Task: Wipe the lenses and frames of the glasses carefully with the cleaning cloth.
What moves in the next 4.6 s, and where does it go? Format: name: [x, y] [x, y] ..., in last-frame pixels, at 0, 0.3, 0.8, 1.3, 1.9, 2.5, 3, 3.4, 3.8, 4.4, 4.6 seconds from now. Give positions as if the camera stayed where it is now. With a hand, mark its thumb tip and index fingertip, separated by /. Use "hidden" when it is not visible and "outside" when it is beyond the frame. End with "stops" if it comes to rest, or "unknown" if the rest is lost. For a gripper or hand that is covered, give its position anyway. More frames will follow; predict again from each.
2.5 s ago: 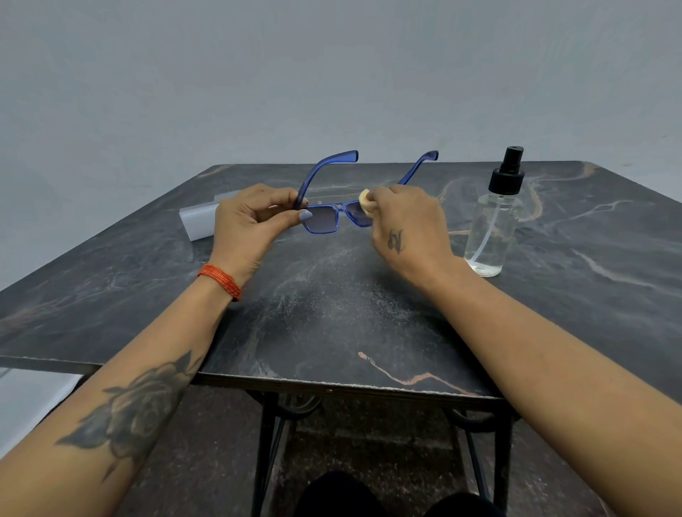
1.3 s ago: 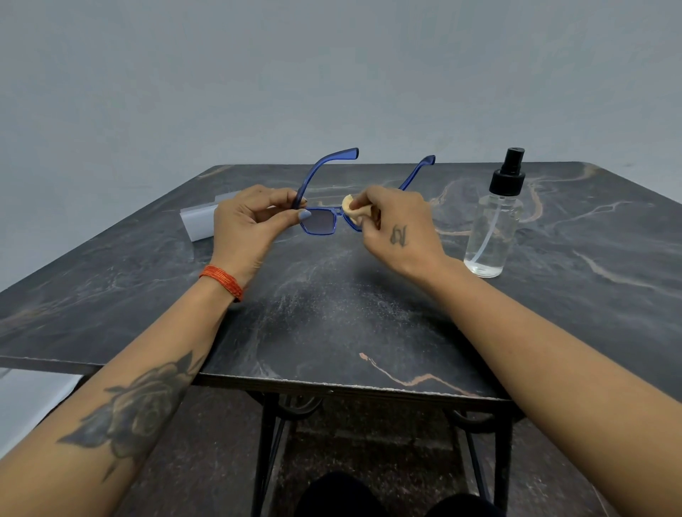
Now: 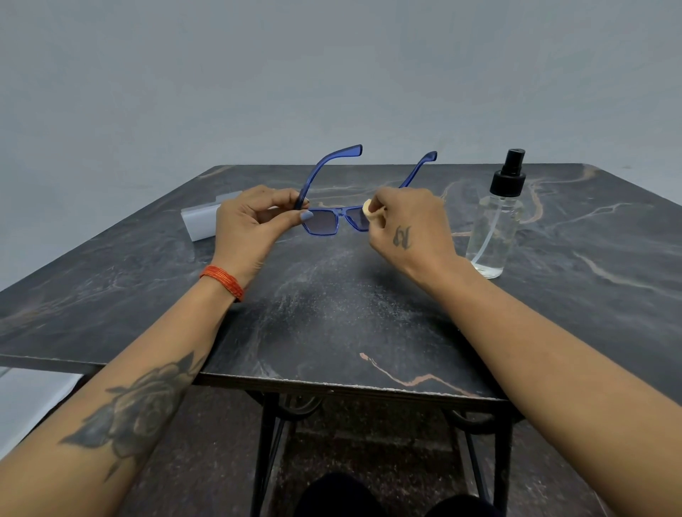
yellow cleaning cloth: [369, 209] [360, 206] [365, 212] [352, 206] [367, 205] [357, 215] [359, 205] [359, 218] [362, 204] stops
right hand: [379, 210]/[376, 211] [371, 209]/[361, 204] [384, 214]/[372, 213] [367, 213]/[354, 203] [383, 208]/[376, 208] [379, 220]/[360, 217] [377, 212]/[366, 206] [382, 219]/[364, 220] [376, 207]/[369, 203] stops

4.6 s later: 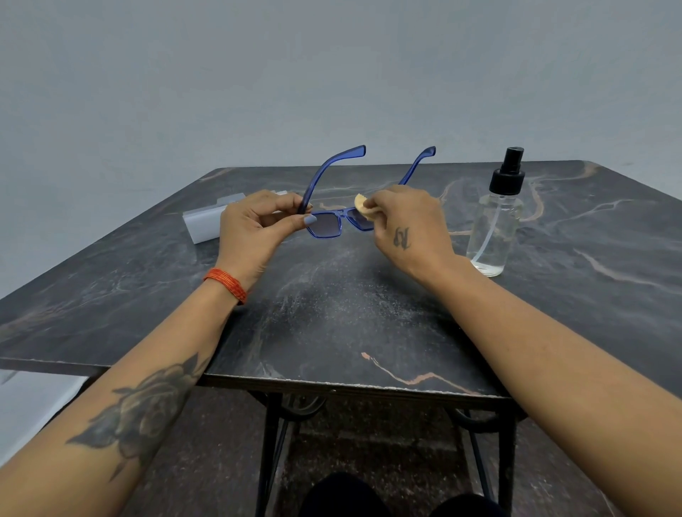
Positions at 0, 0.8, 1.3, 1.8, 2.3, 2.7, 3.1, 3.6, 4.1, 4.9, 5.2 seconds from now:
yellow cleaning cloth: [363, 206] [365, 204] [359, 215] [357, 206] [365, 208] [352, 209] [360, 218] [352, 209] [364, 211] [355, 221] [363, 212]
right hand: [376, 206]/[371, 206] [380, 205]/[372, 203] [377, 214]/[362, 213] [379, 211]/[360, 202] [380, 209]/[373, 210] [374, 212]/[356, 201] [378, 218]/[365, 215] [371, 213]/[355, 203] [377, 210]/[374, 213] [373, 224]/[358, 221] [376, 213]/[371, 212]

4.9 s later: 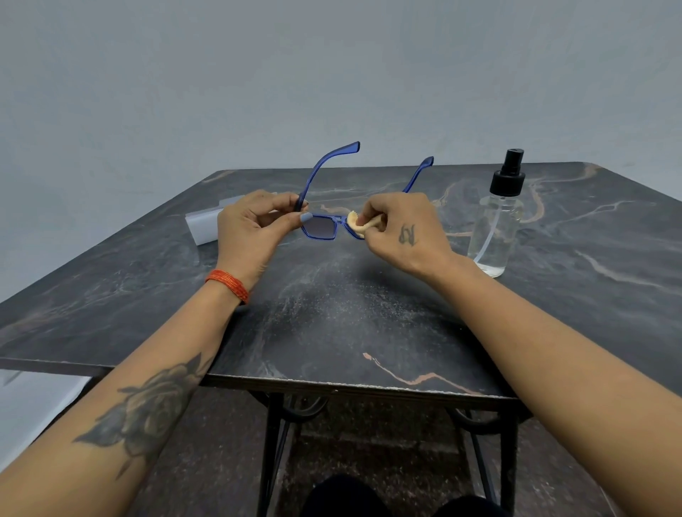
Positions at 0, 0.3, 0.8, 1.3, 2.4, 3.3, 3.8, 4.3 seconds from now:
blue-framed sunglasses: [340, 219] [337, 215] [333, 212] [333, 200] [339, 216] stops
yellow cleaning cloth: [357, 223] [365, 214] [360, 215] [376, 172] [353, 191] [366, 189] [360, 218] [371, 190]
left hand: [308, 213]/[303, 197] [305, 211]/[300, 196] [298, 209]/[290, 193] [285, 214]/[291, 212] [293, 224]/[301, 223] [293, 227]/[299, 226] stops
right hand: [374, 226]/[360, 223] [377, 214]/[372, 213] [373, 218]/[363, 214] [386, 178]/[381, 157] [367, 197]/[362, 192] [375, 194]/[371, 188] [374, 225]/[362, 222] [378, 197]/[374, 191]

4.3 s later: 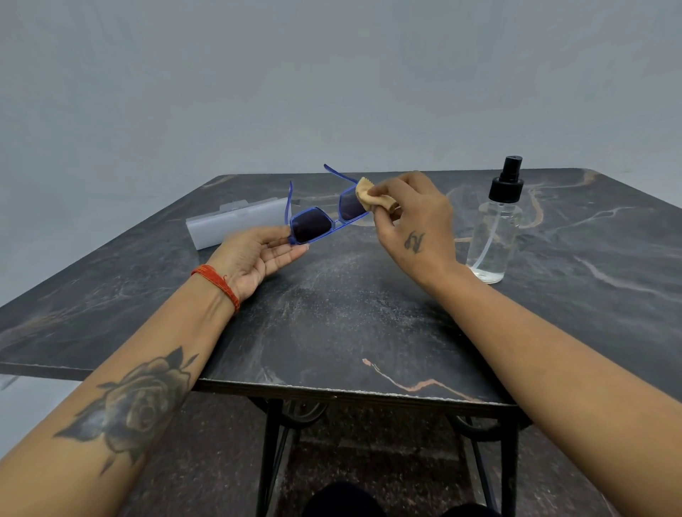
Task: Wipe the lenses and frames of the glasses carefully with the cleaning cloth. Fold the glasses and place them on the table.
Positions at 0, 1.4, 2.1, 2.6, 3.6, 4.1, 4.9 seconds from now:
blue-framed sunglasses: [336, 220] [336, 226] [339, 226] [333, 231] [336, 226] [337, 229] [344, 234]
yellow cleaning cloth: [371, 196] [348, 215] [373, 200] [344, 222] [378, 210] [343, 251] [348, 284]
left hand: [291, 234]/[298, 233] [295, 235]/[301, 234] [294, 237]/[301, 235] [295, 239]/[302, 237] [293, 237]/[297, 236] [294, 233]/[297, 232] [305, 231]/[306, 226]
right hand: [378, 203]/[374, 197] [361, 216]/[352, 210] [381, 204]/[373, 198] [358, 224]/[345, 217] [377, 210]/[381, 201] [340, 249]/[337, 234] [329, 262]/[329, 257]

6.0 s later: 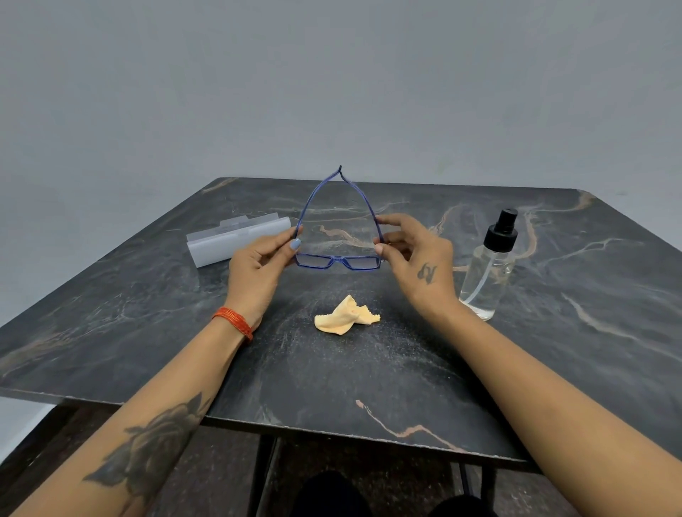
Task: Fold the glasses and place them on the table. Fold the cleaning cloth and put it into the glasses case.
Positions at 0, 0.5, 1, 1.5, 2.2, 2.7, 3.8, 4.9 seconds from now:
blue-framed sunglasses: [338, 259] [340, 261] [347, 264] [348, 261] [362, 281] [362, 284] [345, 282] [345, 282]
yellow cleaning cloth: [345, 316] [345, 316] [345, 316] [345, 316] [345, 316] [345, 316] [341, 315] [345, 299]
left hand: [297, 242]/[293, 219] [292, 253]/[305, 228] [302, 263]/[316, 248] [311, 268]/[319, 260] [331, 281]/[331, 286] [321, 296]/[329, 292] [362, 333]/[355, 281] [318, 281]/[326, 271]
right hand: [380, 244]/[375, 219] [377, 250]/[359, 242] [376, 270]/[359, 255] [372, 269]/[368, 266] [416, 316]/[412, 315] [411, 313]/[408, 315] [361, 310]/[352, 283] [362, 304]/[352, 280]

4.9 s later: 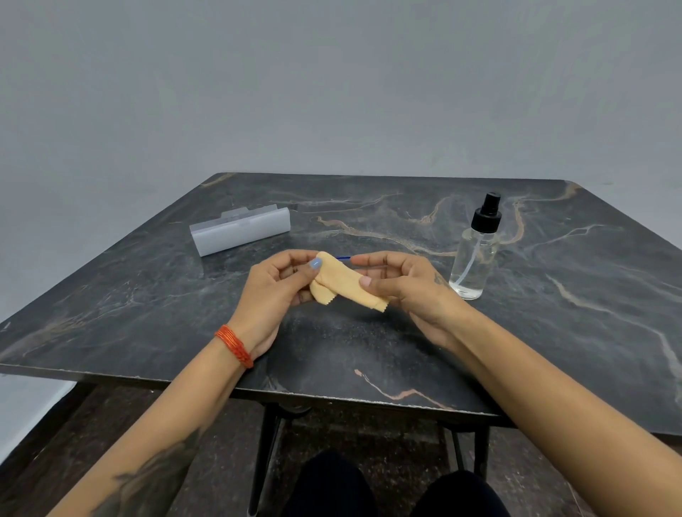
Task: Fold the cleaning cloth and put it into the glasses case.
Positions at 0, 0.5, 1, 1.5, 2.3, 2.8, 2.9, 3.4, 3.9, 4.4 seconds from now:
yellow cleaning cloth: [343, 280] [345, 276] [339, 275] [341, 278] [272, 225] [257, 226] [262, 235] [251, 234] [252, 241] [253, 253]
left hand: [318, 263]/[325, 254] [336, 291]/[331, 254] [303, 274]/[319, 258] [301, 280]/[306, 264] [221, 234]/[221, 227] [227, 241]/[223, 237] [237, 250]/[234, 246] [219, 232]/[192, 216] [225, 242]/[193, 230] [225, 249]/[198, 234]
right hand: [359, 284]/[349, 262] [352, 280]/[352, 265] [371, 270]/[369, 255] [366, 276]/[368, 254] [315, 210]/[308, 206] [287, 196]/[275, 198] [271, 203]/[272, 208] [273, 205]/[282, 201] [282, 211]/[285, 212] [283, 223]/[285, 222]

